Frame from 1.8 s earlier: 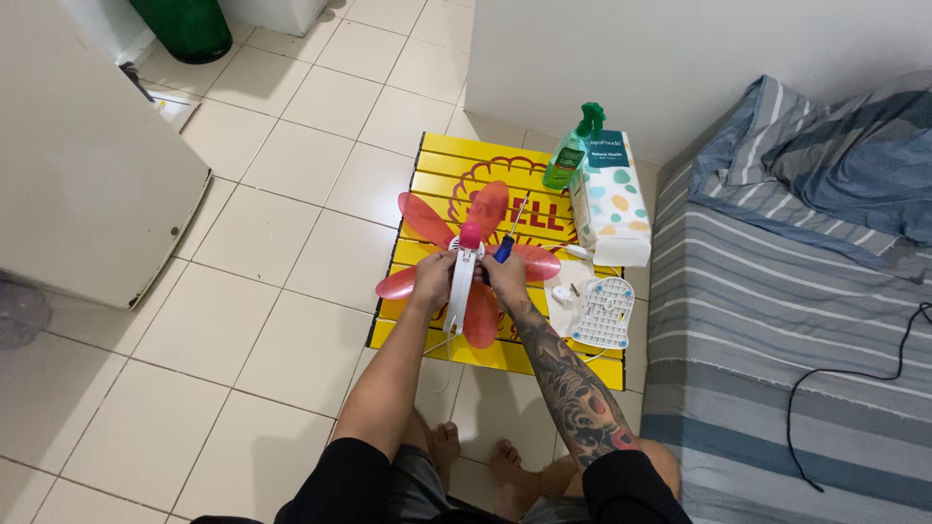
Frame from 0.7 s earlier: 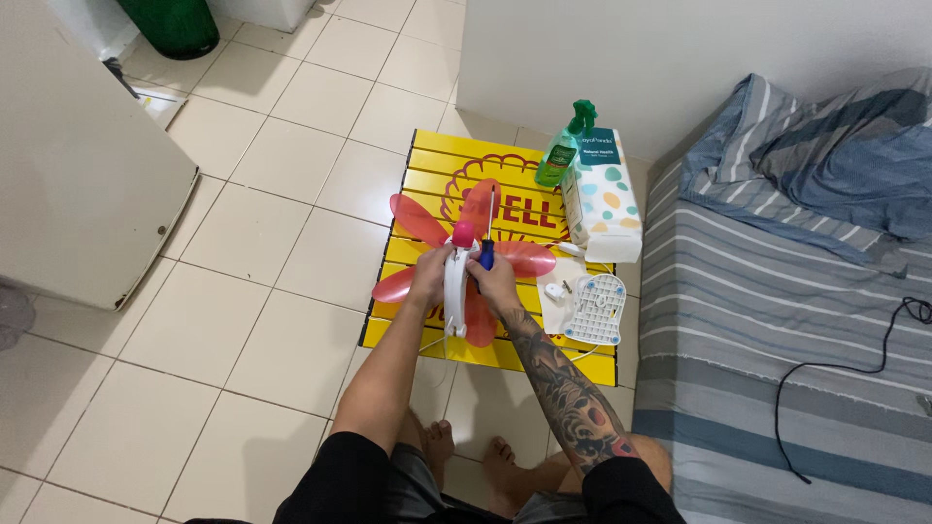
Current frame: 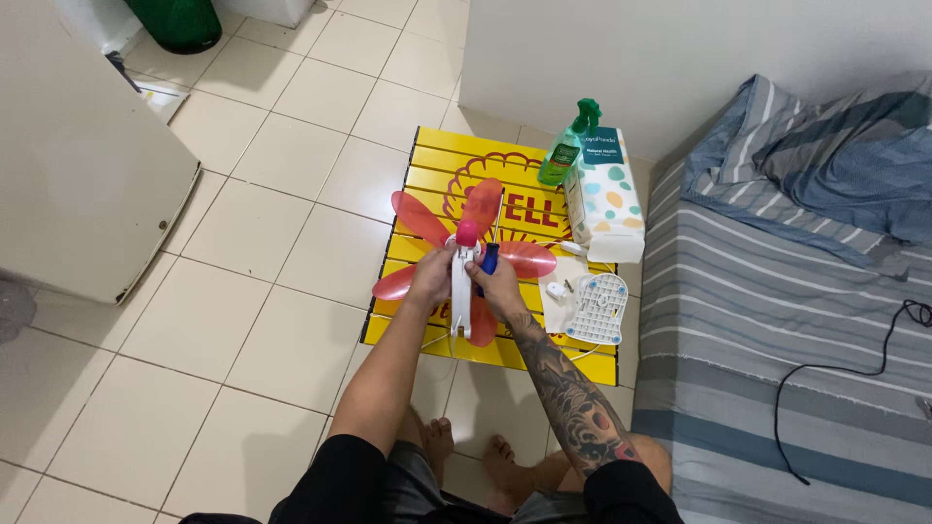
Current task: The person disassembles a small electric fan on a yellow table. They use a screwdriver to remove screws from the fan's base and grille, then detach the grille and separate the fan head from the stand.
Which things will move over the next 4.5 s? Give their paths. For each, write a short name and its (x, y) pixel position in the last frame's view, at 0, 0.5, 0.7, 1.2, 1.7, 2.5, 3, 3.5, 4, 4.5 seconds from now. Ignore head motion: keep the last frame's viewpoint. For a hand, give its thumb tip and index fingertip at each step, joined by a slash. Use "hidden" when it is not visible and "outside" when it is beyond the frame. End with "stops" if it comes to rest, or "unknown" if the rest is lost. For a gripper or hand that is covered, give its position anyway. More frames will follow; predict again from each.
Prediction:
white curved fan arm half: (457, 291) (461, 296) (457, 295) (457, 293) (459, 295) (462, 301) (460, 306) (462, 307) stops
white curved fan arm half: (466, 291) (470, 296) (470, 295) (469, 293) (472, 296) (473, 305) (473, 313) (473, 310) (478, 315) (482, 314)
left hand: (450, 242)/(463, 246) (449, 248)/(462, 248) (454, 248)/(466, 250) (455, 248)/(465, 250) (453, 249)/(463, 249) (453, 253)/(465, 253) (458, 255)/(472, 258) stops
right hand: (468, 265)/(475, 268) (469, 269)/(478, 267) (476, 270)/(483, 272) (469, 272)/(479, 272) (475, 272)/(485, 265) (457, 283)/(477, 271) (451, 289)/(472, 270) stops

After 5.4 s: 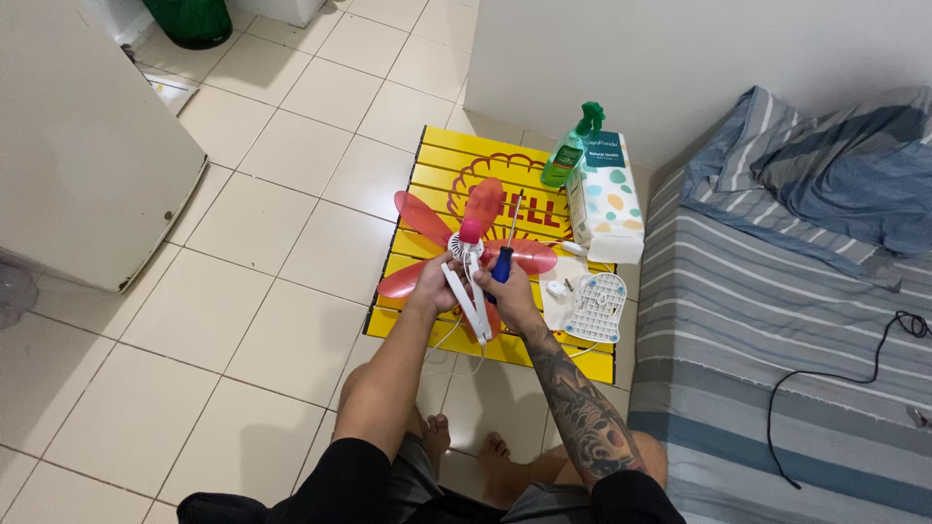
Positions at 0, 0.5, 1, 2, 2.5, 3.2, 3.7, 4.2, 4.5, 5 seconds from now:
blue-handled screwdriver: (505, 253) (517, 255) (522, 258) (518, 257) (495, 258) (549, 269) (583, 271) (612, 263) (594, 244) (571, 227)
white curved fan arm half: (462, 298) (463, 301) (462, 303) (451, 297) (462, 279) (504, 270) (543, 286) (541, 285) (541, 293) (552, 287)
white curved fan arm half: (479, 297) (486, 297) (490, 295) (484, 278) (503, 264) stops
left hand: (453, 245)/(454, 260) (456, 254)/(476, 257) (450, 258)/(472, 258) (436, 252)/(458, 258) (448, 224)/(448, 243) (476, 234)/(498, 239) (531, 252)/(540, 271) (552, 260)/(551, 281) (548, 266)/(545, 289) (556, 260)/(557, 281)
right hand: (478, 275)/(487, 269) (494, 269)/(501, 266) (503, 268)/(506, 266) (496, 273)/(509, 268) (475, 291)/(483, 282) (517, 296)/(531, 292) (558, 288)/(564, 286) (581, 279)/(592, 280) (574, 264)/(588, 260) (574, 255)/(579, 239)

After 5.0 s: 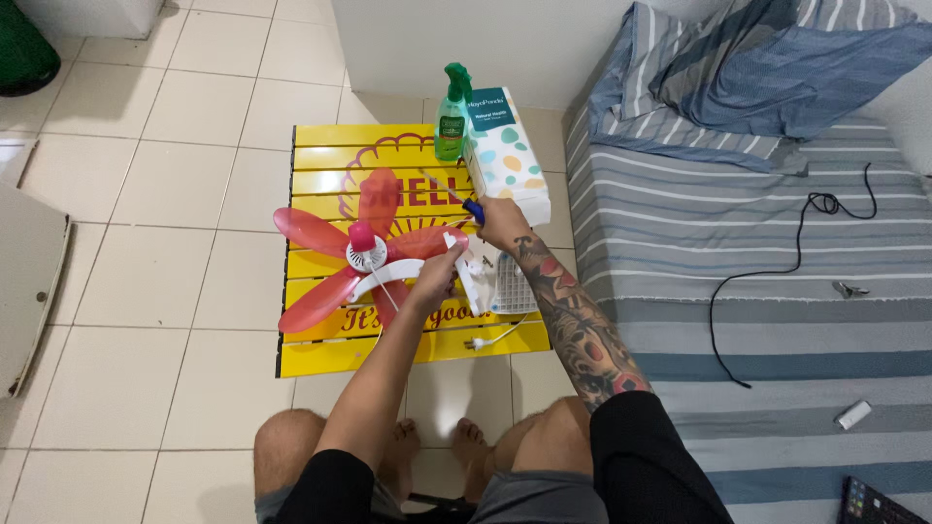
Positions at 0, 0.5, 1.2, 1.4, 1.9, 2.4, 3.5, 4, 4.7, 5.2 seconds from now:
blue-handled screwdriver: (467, 204) (457, 221) (470, 203) (488, 204) (531, 201) (538, 212) (411, 251) (394, 256) (385, 259) (410, 258)
fan head with red blades: (366, 250) (366, 250) (366, 250) (366, 250) (366, 250) (366, 250) (368, 254) (358, 260) (346, 260) (346, 260)
white curved fan arm half: (465, 272) (465, 268) (474, 255) (484, 245) (504, 225) (508, 234) (348, 264) (319, 278) (300, 281) (326, 279)
left hand: (460, 244)/(468, 264) (461, 241)/(465, 265) (462, 225)/(463, 249) (464, 211)/(467, 235) (469, 247)/(472, 239) (482, 253)/(480, 252) (325, 244)/(349, 244) (289, 257)/(325, 246) (275, 260)/(301, 256) (344, 298)/(336, 301)
right hand: (479, 232)/(479, 213) (484, 239)/(481, 230) (467, 229)/(478, 218) (477, 243)/(486, 222) (506, 230)/(518, 225) (513, 238)/(523, 235) (391, 279)/(408, 275) (380, 282)/(397, 272) (373, 290)/(383, 270) (400, 276)/(415, 271)

